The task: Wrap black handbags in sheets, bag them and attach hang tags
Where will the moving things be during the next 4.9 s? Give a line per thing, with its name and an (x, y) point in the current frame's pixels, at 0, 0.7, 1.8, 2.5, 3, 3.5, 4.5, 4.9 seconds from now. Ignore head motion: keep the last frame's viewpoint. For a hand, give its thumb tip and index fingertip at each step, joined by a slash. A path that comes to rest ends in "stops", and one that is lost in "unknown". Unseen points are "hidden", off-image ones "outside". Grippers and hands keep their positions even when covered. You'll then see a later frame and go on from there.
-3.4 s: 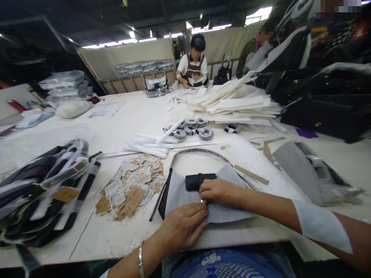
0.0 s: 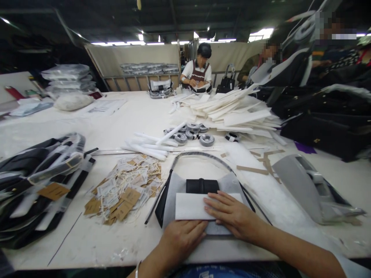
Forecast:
flat white foam pad: (206, 206) (210, 206) hidden hidden (212, 202) (212, 199) (209, 203) (209, 203)
white foam tube: (172, 133) (172, 133) (165, 137) (163, 137) (177, 141) (219, 257) hidden hidden
left hand: (204, 234)/(209, 225) (212, 234)/(215, 207) unknown
right hand: (219, 221)/(204, 210) (230, 198)/(222, 199) (171, 134)/(170, 129) (168, 136)/(167, 131) (197, 152)/(193, 140) (239, 254)/(228, 243) (242, 223)/(229, 213) (265, 252)/(256, 241)

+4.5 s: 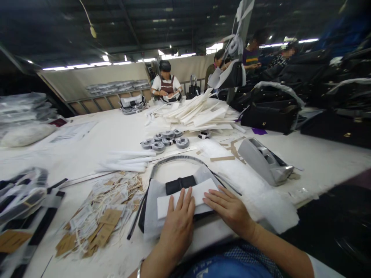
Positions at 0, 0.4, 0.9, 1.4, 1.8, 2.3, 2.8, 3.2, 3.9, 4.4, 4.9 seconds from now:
black handbag in thin white sheet: (183, 197) (183, 197) (182, 196) (177, 192) (172, 188) (171, 185) (176, 187) (181, 189) (184, 192) (185, 190) (180, 186)
flat white foam pad: (187, 198) (188, 197) (185, 198) (177, 192) (170, 186) (169, 185) (176, 186) (185, 190) (189, 193) (189, 192) (183, 187)
white foam tube: hidden hidden hidden (209, 194) (196, 187) (192, 185) (205, 191) hidden hidden hidden hidden
thin translucent wrapping strip: hidden hidden hidden hidden (242, 188) (221, 217) (218, 222) (213, 219) (202, 170) (196, 157) (211, 182)
left hand: (185, 216)/(194, 199) (186, 213)/(201, 198) (181, 214)/(198, 198) (178, 208)/(189, 190) (169, 203)/(178, 182) (167, 201)/(175, 179) (178, 202)/(187, 185) (192, 203)/(199, 191) (200, 206)/(203, 195) (195, 205)/(202, 193) (190, 200)/(197, 188)
right hand: (214, 205)/(203, 200) (234, 221)/(225, 215) (217, 219)/(215, 214) (210, 216)/(210, 214) (239, 190)/(233, 187) (211, 211)/(207, 195) (206, 200)/(200, 200) (215, 177)/(210, 177) (188, 163)/(190, 162) (189, 155)/(189, 155) (214, 178)/(202, 180)

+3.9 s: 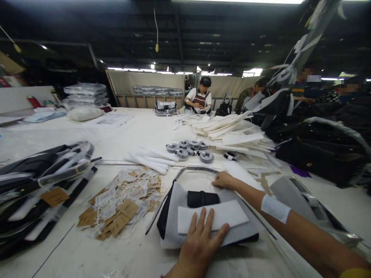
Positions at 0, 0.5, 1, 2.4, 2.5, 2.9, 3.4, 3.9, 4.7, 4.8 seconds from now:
black handbag in thin white sheet: (206, 212) (206, 210) (202, 204) (202, 205) (201, 205) (202, 203) (201, 203) (202, 203) stops
flat white foam pad: (212, 216) (210, 214) (205, 206) (207, 206) (207, 206) (208, 205) (206, 208) (207, 207) stops
thin translucent wrapping strip: (223, 193) (225, 178) (238, 213) (226, 222) (226, 223) (228, 224) (228, 218) (229, 217) (237, 261) (241, 264)
left hand: (220, 237)/(229, 225) (215, 233)/(227, 223) (210, 224)/(222, 214) (226, 229)/(226, 210) (226, 228)/(226, 211) (231, 231)/(230, 213) (228, 226)/(229, 214) (228, 225)/(228, 214) unknown
right hand: (211, 181)/(212, 180) (220, 174)/(218, 173) (246, 210)/(232, 208) (244, 230)/(235, 218) (240, 227)/(232, 217) (236, 226)/(230, 222) (216, 196)/(209, 190) (219, 193)/(215, 191) (256, 276)/(242, 269) (254, 267)/(241, 260)

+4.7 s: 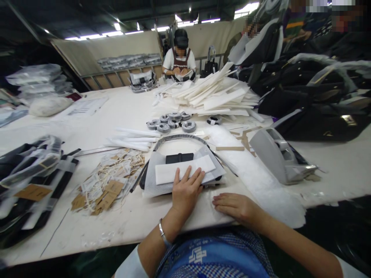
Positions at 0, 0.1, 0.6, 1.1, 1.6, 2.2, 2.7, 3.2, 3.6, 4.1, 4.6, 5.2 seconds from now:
thin translucent wrapping strip: (216, 205) (217, 207) (217, 221) (210, 187) (205, 175) stops
piece of clear tape: hidden hidden hidden hidden hidden hidden hidden (297, 150) (319, 171) (312, 189) (205, 167) (200, 169)
right hand: (225, 212)/(214, 210) (224, 207)/(213, 204) (225, 225)/(215, 224) (217, 194)/(208, 196) (201, 163)/(202, 166) (201, 163)/(201, 160) (305, 140)/(300, 150) (309, 137)/(311, 146) (328, 170)/(323, 171) (311, 179)/(308, 182) (207, 171)/(209, 172) (203, 168)/(202, 169)

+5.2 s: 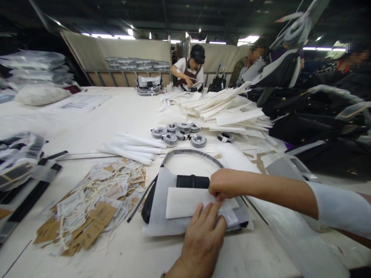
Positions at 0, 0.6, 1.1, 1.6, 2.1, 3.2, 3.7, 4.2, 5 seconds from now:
black handbag in thin white sheet: (194, 198) (194, 197) (195, 197) (195, 197) (195, 197) (196, 200) (194, 198) (191, 186) (190, 180)
flat white foam pad: (200, 202) (201, 201) (201, 202) (201, 202) (201, 202) (201, 203) (200, 199) (193, 183) (191, 177)
thin translucent wrapping strip: (228, 212) (227, 209) (226, 206) (226, 206) (226, 207) (226, 199) (223, 207) (211, 175) (213, 166)
piece of clear tape: (216, 198) (214, 191) (214, 188) (214, 185) (213, 183) hidden hidden hidden hidden
left hand: (221, 222)/(222, 223) (221, 222)/(224, 221) (220, 222)/(223, 218) (219, 222)/(224, 218) (218, 224)/(224, 218) (216, 236)/(226, 225) (164, 219)/(182, 204) (172, 220)/(178, 197) (170, 206)/(180, 187)
right hand: (220, 198)/(219, 199) (215, 198)/(214, 184) (213, 189)/(210, 178) unknown

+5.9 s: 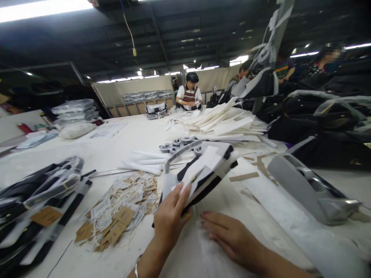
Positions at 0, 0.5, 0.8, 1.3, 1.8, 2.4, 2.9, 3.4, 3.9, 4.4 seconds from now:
black handbag in thin white sheet: (196, 175) (214, 199) (215, 202) (217, 203) (218, 200) (219, 201) stops
flat white foam pad: (198, 170) (221, 202) (223, 204) (224, 204) (230, 200) (231, 201) (226, 202) (227, 201) stops
thin translucent wrapping strip: (215, 159) (247, 208) (247, 205) (246, 201) (246, 197) (248, 201) stops
thin translucent wrapping strip: (210, 243) (200, 175) (192, 172) (190, 172) (194, 202) (199, 222) (204, 232) (203, 238) (212, 267) (215, 276)
left hand: (183, 203)/(189, 186) (214, 223)/(222, 217) (217, 228)/(224, 222) (215, 226)/(223, 219) (216, 225)/(223, 216) (210, 223)/(213, 219) (200, 231)/(207, 218) (200, 231)/(207, 217) (200, 232)/(208, 216) (198, 229)/(209, 215)
right hand: (211, 233)/(198, 219) (199, 173)/(198, 171) (187, 172)/(190, 170) (187, 167)/(188, 165) (198, 199)/(196, 203) (204, 215)/(200, 217) (211, 223)/(207, 228) (216, 237)/(205, 243) outside/(209, 277) outside

